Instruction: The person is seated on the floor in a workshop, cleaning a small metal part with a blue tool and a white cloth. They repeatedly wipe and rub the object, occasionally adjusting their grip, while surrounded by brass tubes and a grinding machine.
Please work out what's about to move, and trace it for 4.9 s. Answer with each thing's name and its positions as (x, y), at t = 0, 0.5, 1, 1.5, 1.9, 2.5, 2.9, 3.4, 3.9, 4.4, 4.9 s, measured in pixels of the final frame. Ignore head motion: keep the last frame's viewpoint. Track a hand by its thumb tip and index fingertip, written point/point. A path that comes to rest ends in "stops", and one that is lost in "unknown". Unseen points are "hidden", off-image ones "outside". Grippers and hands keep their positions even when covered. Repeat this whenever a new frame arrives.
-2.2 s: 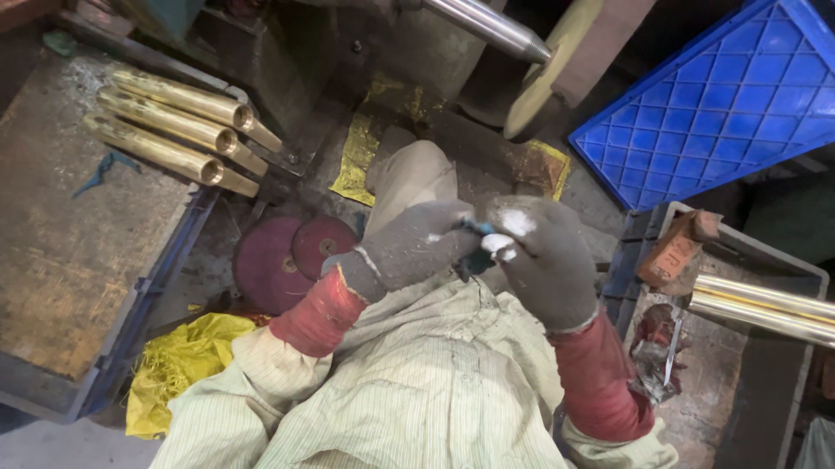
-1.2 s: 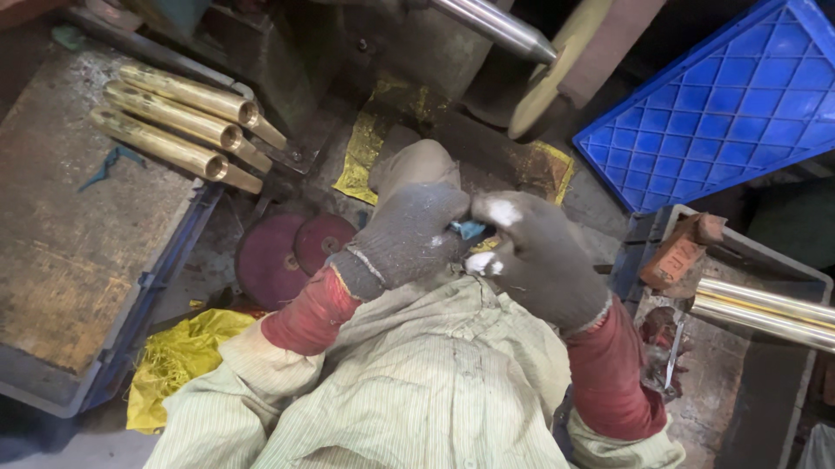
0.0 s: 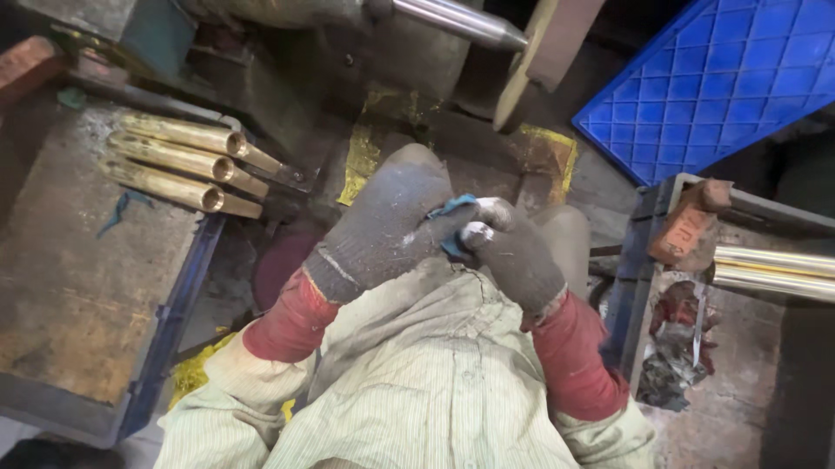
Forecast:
blue cloth strip: (454, 224) (459, 216) (459, 198) (455, 227) (456, 232) (470, 200) (469, 216) (467, 203) (462, 175) (461, 197) (457, 189)
left hand: (472, 214)/(442, 212) (474, 210)/(462, 203) (484, 212)/(457, 206) (476, 200)/(441, 193) (484, 211)/(432, 210) (491, 223)/(434, 208) (486, 245)/(436, 221) (501, 231)/(446, 228) (502, 184)/(442, 203) (482, 221)/(484, 209) (481, 189)/(442, 196)
right hand: (466, 233)/(456, 220) (481, 229)/(470, 199) (468, 237)/(457, 236) (475, 249)/(459, 251) (465, 248)/(457, 246) (476, 245)/(474, 216) (492, 235)/(490, 224) (470, 239)/(475, 205) (451, 246)/(451, 240) (437, 268)/(444, 265) (450, 232)/(443, 228)

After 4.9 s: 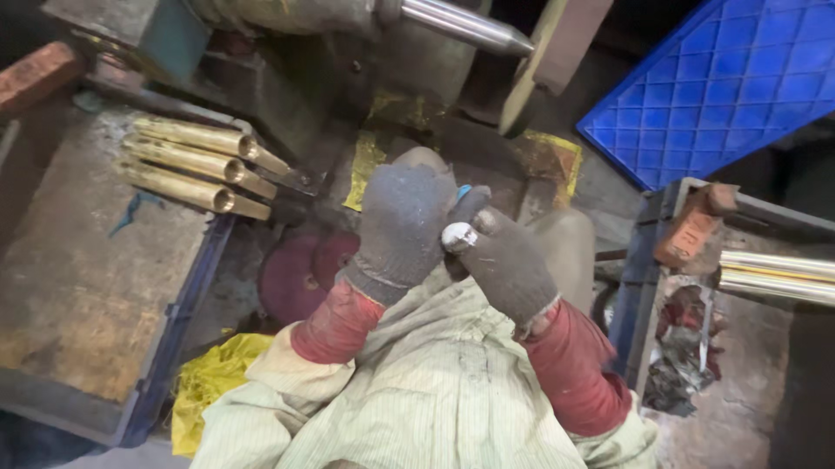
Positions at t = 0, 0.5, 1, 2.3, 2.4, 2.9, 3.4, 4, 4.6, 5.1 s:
blue cloth strip: (463, 193) (456, 199) hidden (542, 196) (545, 202) (512, 247) (482, 243) (504, 270) (505, 283) (495, 288)
left hand: (488, 193)/(449, 200) (477, 210)/(440, 207) (458, 189)/(438, 210) (570, 239)/(507, 187) (573, 243)/(510, 194) (545, 242)/(491, 195) (518, 211)/(467, 196) (503, 228)/(457, 205) (486, 271)/(470, 264) (481, 282)/(472, 283)
right hand: (457, 236)/(449, 232) (440, 257)/(448, 265) (411, 261)/(431, 259) (495, 256)/(501, 246) (533, 231)/(529, 203) (520, 223)/(509, 205) (484, 255)/(467, 259) (546, 302)/(514, 325) (595, 224)/(528, 234) (511, 237)/(492, 280)

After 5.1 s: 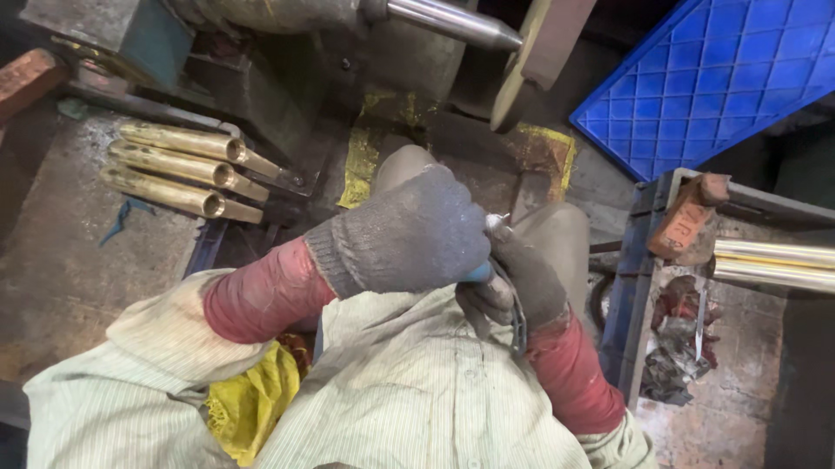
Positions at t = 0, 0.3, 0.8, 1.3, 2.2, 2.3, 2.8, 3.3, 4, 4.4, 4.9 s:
blue cloth strip: (480, 272) (426, 212) (445, 200) (441, 201) (448, 184) (447, 190) (445, 211) (443, 192) (433, 180) (448, 211) (422, 236)
left hand: (465, 266)/(456, 268) (453, 198)/(455, 206) (472, 195)/(446, 206) (470, 200)/(431, 205) (480, 179)/(417, 190) (483, 186)/(425, 193) (474, 215)/(425, 212) (472, 190)/(405, 191) (446, 140)/(398, 177) (453, 170)/(399, 177) (421, 231)/(405, 227)
right hand: (495, 221)/(477, 264) (531, 229)/(471, 244) (483, 214)/(475, 160) (468, 219)/(463, 207) (468, 237)/(456, 172) (505, 219)/(456, 171) (459, 215)/(440, 178) (446, 222)/(442, 202) (464, 260)/(446, 271) (504, 298)/(482, 317) (614, 192)/(564, 200)

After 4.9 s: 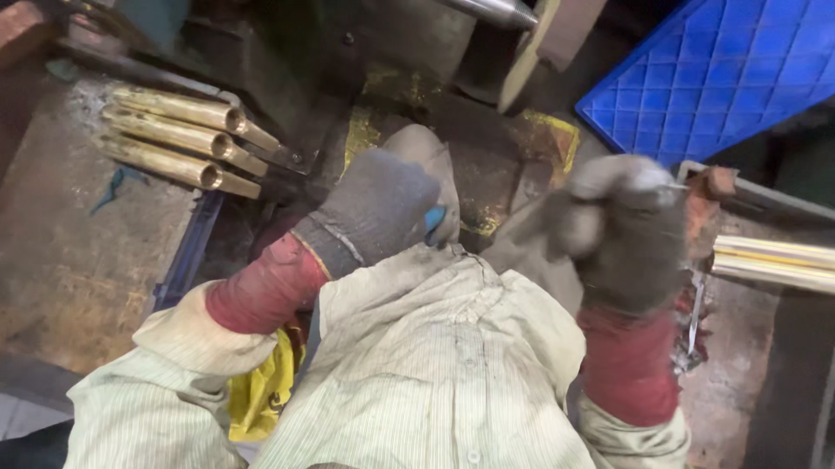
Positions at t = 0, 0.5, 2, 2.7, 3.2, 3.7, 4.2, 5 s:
blue cloth strip: (434, 219) (447, 198) (442, 209) (443, 172) (449, 188) (454, 189) (454, 196) (456, 243)
left hand: (431, 215)/(415, 210) (463, 191)/(447, 194) (458, 202)/(458, 218) (477, 163)/(443, 192) (477, 187)/(431, 173) (484, 187)/(426, 181) (475, 159)/(421, 162) (442, 214)/(426, 214)
right hand: (638, 184)/(586, 190) (478, 235)/(475, 218) (436, 200)/(430, 187) (467, 229)/(475, 164) (443, 215)/(432, 194) (424, 251)/(423, 244) (466, 298)/(456, 291) (513, 188)/(475, 235)

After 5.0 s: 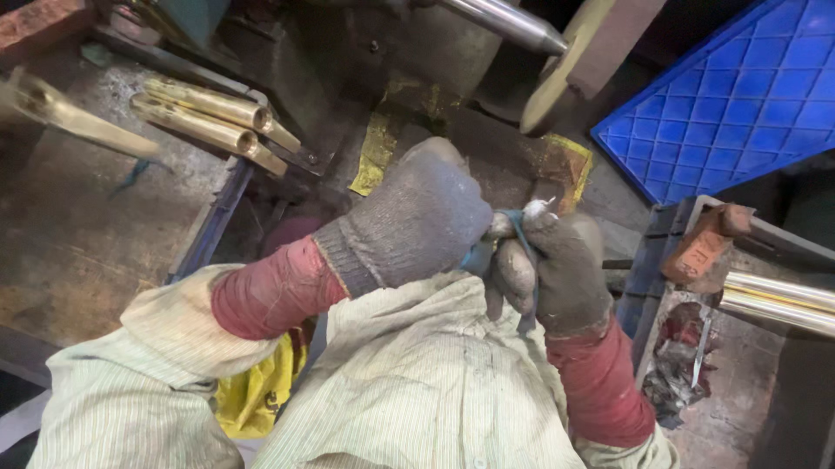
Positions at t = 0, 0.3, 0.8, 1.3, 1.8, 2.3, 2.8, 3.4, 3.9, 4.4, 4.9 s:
blue cloth strip: (475, 257) (472, 266) (463, 267) (445, 191) (487, 199) (483, 200) (438, 168) (444, 179) (451, 180) (442, 187) (446, 190)
left hand: (462, 227)/(446, 226) (459, 261)/(440, 243) (467, 267)/(452, 256) (480, 183)/(468, 210) (507, 199)/(468, 207) (500, 196)/(485, 222) (463, 152)/(431, 189) (485, 168)/(481, 182) (470, 160)/(475, 193) (477, 176)/(485, 201) (467, 178)/(472, 199)
right hand: (536, 207)/(494, 250) (515, 225)/(481, 259) (505, 231)/(474, 268) (500, 214)/(503, 182) (489, 209)/(481, 204) (513, 219)/(469, 215) (471, 223)/(464, 229) (455, 202)/(461, 185) (504, 229)/(480, 235) (508, 190)/(470, 196) (481, 227)/(477, 232)

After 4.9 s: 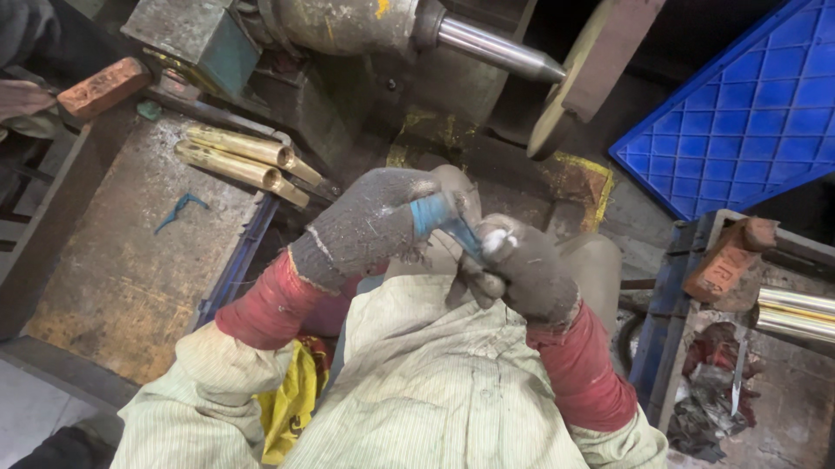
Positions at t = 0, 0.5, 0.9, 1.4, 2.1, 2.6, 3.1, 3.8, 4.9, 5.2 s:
blue cloth strip: (440, 216) (442, 216) (446, 222) (468, 243) (470, 280) (465, 245) (448, 214) (441, 215) (460, 253) (461, 271)
left hand: (452, 206)/(462, 224) (455, 199)/(464, 223) (456, 197)/(463, 215) (478, 218)/(460, 210) (490, 264)/(484, 243) (485, 236)/(461, 238) (471, 194)/(470, 209) (460, 186)/(466, 195) (466, 252)/(447, 242) (466, 251)/(459, 227)
right hand: (478, 250)/(476, 255) (478, 268)/(474, 277) (488, 284)/(488, 301) (522, 306)/(507, 325) (570, 261)/(486, 243) (498, 230)/(474, 228) (479, 253)/(476, 246) (475, 276)/(477, 289) (479, 265)/(485, 268) (479, 264)/(477, 260)

